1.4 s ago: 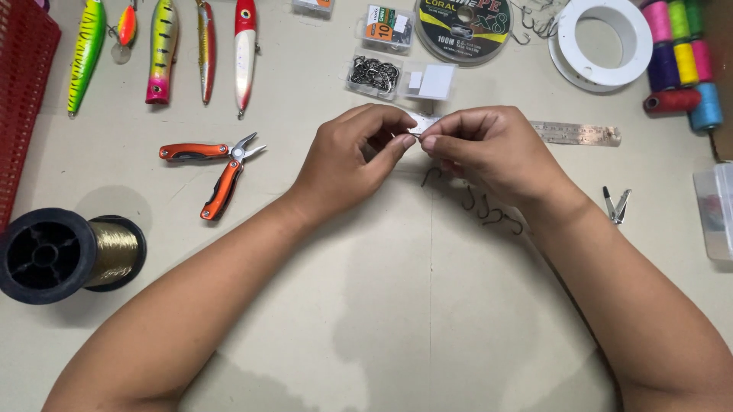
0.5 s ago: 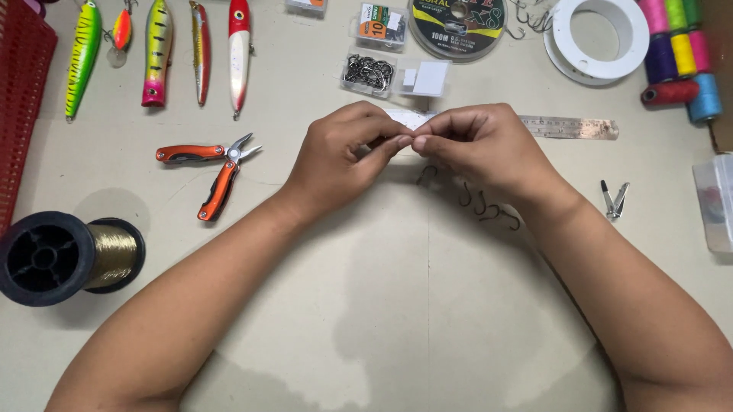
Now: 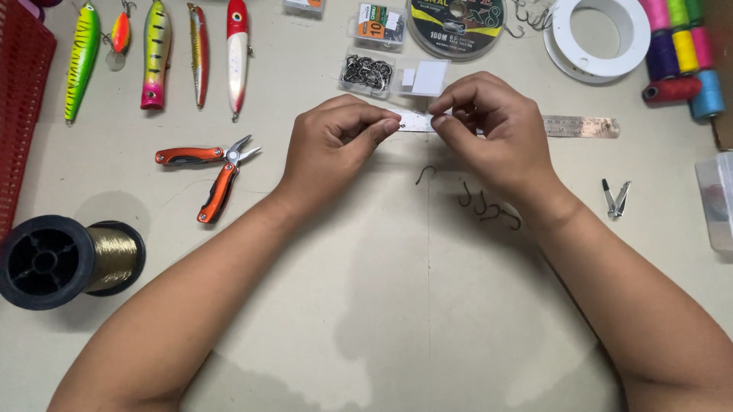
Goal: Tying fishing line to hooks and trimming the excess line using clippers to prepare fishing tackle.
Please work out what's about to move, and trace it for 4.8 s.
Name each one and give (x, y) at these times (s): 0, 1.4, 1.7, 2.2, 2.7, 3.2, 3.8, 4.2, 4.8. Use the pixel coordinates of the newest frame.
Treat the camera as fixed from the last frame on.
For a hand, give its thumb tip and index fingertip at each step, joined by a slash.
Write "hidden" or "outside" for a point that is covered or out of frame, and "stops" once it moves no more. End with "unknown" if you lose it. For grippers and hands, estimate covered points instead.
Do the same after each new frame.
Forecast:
small black fishing hook: (400, 125) (405, 129) (401, 139) (401, 142) (402, 141) (403, 141) (399, 142) (404, 135) (405, 137)
thin clear fishing line: (421, 121) (409, 130) (410, 136) stops
left hand: (394, 122)/(397, 119) (399, 130)/(405, 130) (394, 131)/(394, 147) (395, 132)/(402, 140) (395, 136)/(403, 142) (392, 133)/(402, 143) (389, 131)/(398, 140) (397, 131)/(406, 114) (401, 139)/(405, 138)
right hand: (438, 118)/(433, 111) (409, 131)/(413, 128) (411, 138)/(413, 138) (416, 142)/(410, 142) (412, 140)/(405, 140) (409, 135)/(403, 137) (407, 136)/(403, 139) (410, 134)/(408, 132) (413, 127)/(417, 136)

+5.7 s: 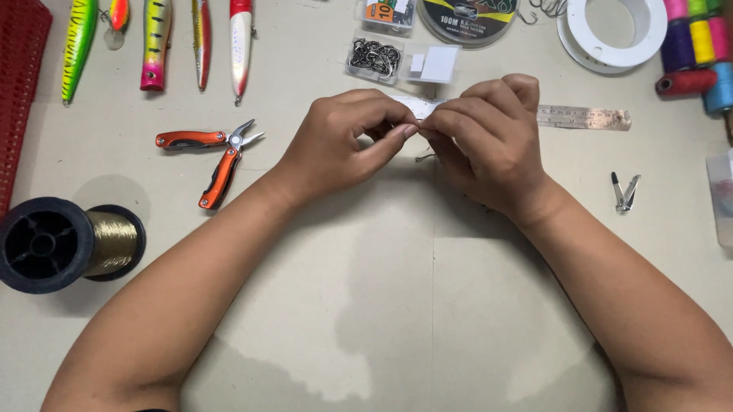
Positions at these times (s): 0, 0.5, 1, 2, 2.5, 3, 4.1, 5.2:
small black fishing hook: (417, 122) (407, 109) (410, 118) (409, 114) (419, 124) (423, 125) (421, 128) (409, 112)
thin clear fishing line: (420, 124) (427, 98) (420, 119) (426, 100) (426, 121) (427, 123) (425, 125) (430, 97)
left hand: (412, 126)/(410, 127) (401, 110)/(401, 115) (405, 119)/(401, 122) (402, 115)/(401, 117) (405, 117)/(406, 132) (416, 135)/(420, 119) (411, 135)/(414, 125) (400, 112)/(400, 113)
right hand: (426, 119)/(434, 125) (460, 113)/(460, 102) (425, 118)/(429, 116) (471, 105)/(473, 86) (426, 127)/(428, 133) (430, 126)/(428, 133) (427, 126)/(426, 131) (450, 115)/(451, 82)

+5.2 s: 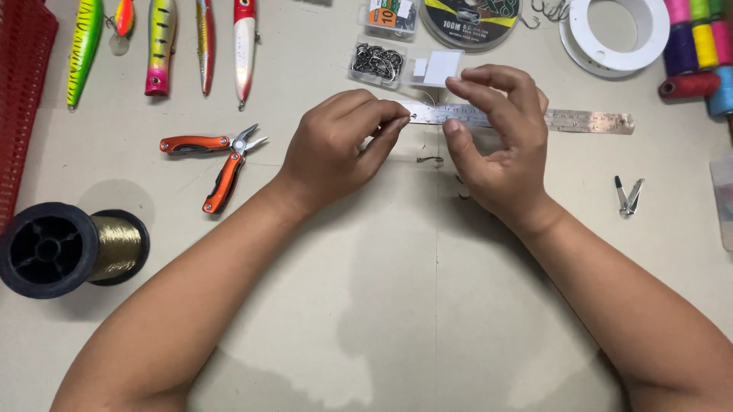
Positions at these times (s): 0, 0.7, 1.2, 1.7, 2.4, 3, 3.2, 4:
small black fishing hook: (410, 117) (412, 119) (413, 126) (421, 136) (409, 117) (411, 125) (411, 124) (425, 144)
thin clear fishing line: (431, 102) (427, 116) (421, 123) (427, 123) (425, 113) (414, 129) (412, 134) (428, 131)
left hand: (401, 116)/(400, 118) (402, 122)/(402, 122) (404, 127)/(404, 127) (411, 132)/(411, 136) (401, 123)/(405, 118) (401, 127)/(408, 125) (401, 126)/(406, 124) (410, 137)/(417, 143)
right hand: (451, 119)/(451, 87) (432, 120)/(431, 122) (433, 122)/(425, 134) (430, 120)/(432, 122) (439, 122)/(432, 113) (411, 128)/(416, 131) (415, 132)/(416, 138) (433, 124)/(434, 131)

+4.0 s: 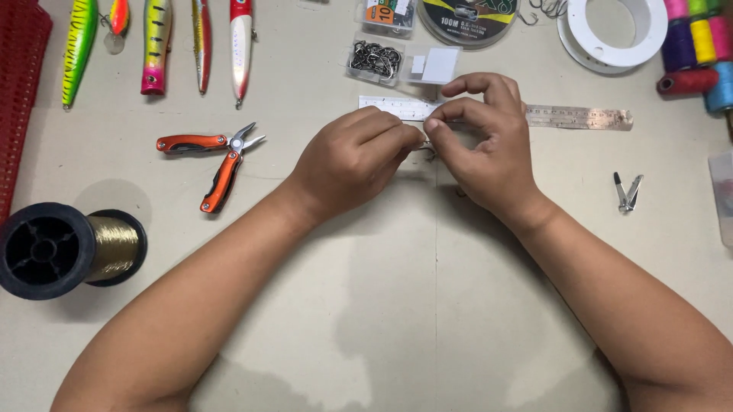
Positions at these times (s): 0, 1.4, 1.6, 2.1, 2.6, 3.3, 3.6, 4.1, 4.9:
small black fishing hook: (424, 141) (408, 124) (409, 124) (425, 141) (427, 142) (408, 116) (409, 123) (413, 126) (425, 137)
thin clear fishing line: (426, 128) (408, 132) (407, 141) (427, 127) (428, 132) (413, 117) (413, 126) (414, 137) (426, 129)
left hand: (409, 134)/(416, 139) (401, 126)/(404, 124) (401, 127)/(402, 125) (408, 134)/(414, 140) (409, 134)/(423, 137) (397, 118)/(401, 112) (401, 123)/(406, 120) (403, 126)/(403, 124) (409, 134)/(418, 135)
right hand: (432, 121)/(432, 128) (404, 136)/(407, 133) (413, 140)/(420, 147) (432, 117)/(437, 124) (427, 133)/(426, 134) (410, 133)/(414, 118) (407, 131)/(412, 119) (425, 129)/(429, 139) (425, 132)/(425, 133)

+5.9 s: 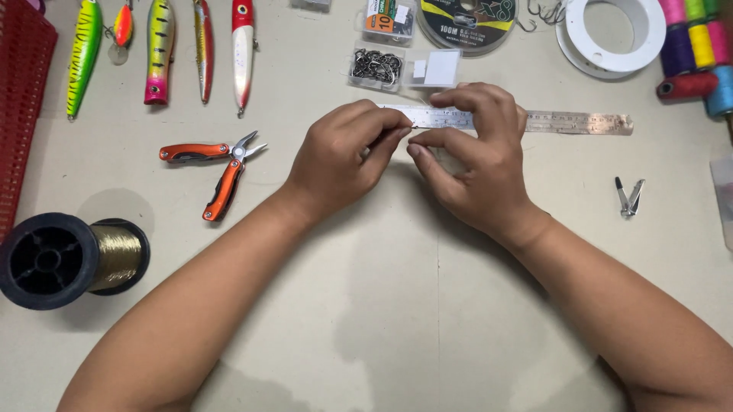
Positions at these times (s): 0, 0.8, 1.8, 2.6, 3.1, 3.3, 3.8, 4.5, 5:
small black fishing hook: (412, 127) (424, 146) (407, 120) (413, 128) (413, 130) (421, 141) (429, 148) (415, 126) (411, 129)
thin clear fishing line: (411, 138) (427, 133) (412, 126) (415, 127) (414, 144) (427, 135) (431, 134) (437, 114) (412, 135)
left hand: (402, 129)/(403, 125) (411, 139)/(416, 145) (398, 123)/(399, 119) (401, 129)/(405, 126) (405, 129)/(402, 128) (406, 137)/(409, 137) (410, 141)/(419, 146) (405, 130)/(406, 126) (401, 131)/(405, 125)
right hand: (412, 142)/(415, 143) (429, 128)/(433, 130) (408, 141)/(414, 129) (409, 137)/(417, 123) (420, 141)/(425, 149) (435, 130)/(440, 135) (433, 127)/(435, 130) (452, 115)/(444, 112) (411, 136)/(416, 137)

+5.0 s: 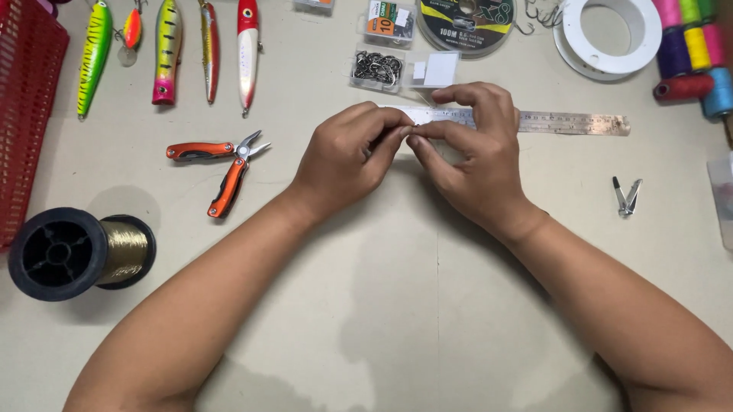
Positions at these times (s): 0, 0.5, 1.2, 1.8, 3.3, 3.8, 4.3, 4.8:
small black fishing hook: (411, 128) (418, 136) (425, 141) (411, 123) (426, 142) (412, 120) (419, 130) (421, 139)
thin clear fishing line: (412, 134) (421, 131) (428, 134) (414, 124) (428, 135) (417, 125) (419, 139) (425, 129)
left hand: (401, 129)/(405, 123) (408, 135)/(408, 134) (412, 141)/(421, 139) (402, 126)/(404, 122) (411, 138)/(423, 137) (401, 118)/(407, 117) (406, 133)/(411, 128) (409, 141)/(414, 139)
right hand: (411, 135)/(416, 136) (427, 126)/(435, 131) (427, 136)/(424, 136) (412, 138)/(416, 123) (425, 141)/(421, 141) (416, 136)/(420, 128) (426, 133)/(427, 144) (433, 129)/(428, 127)

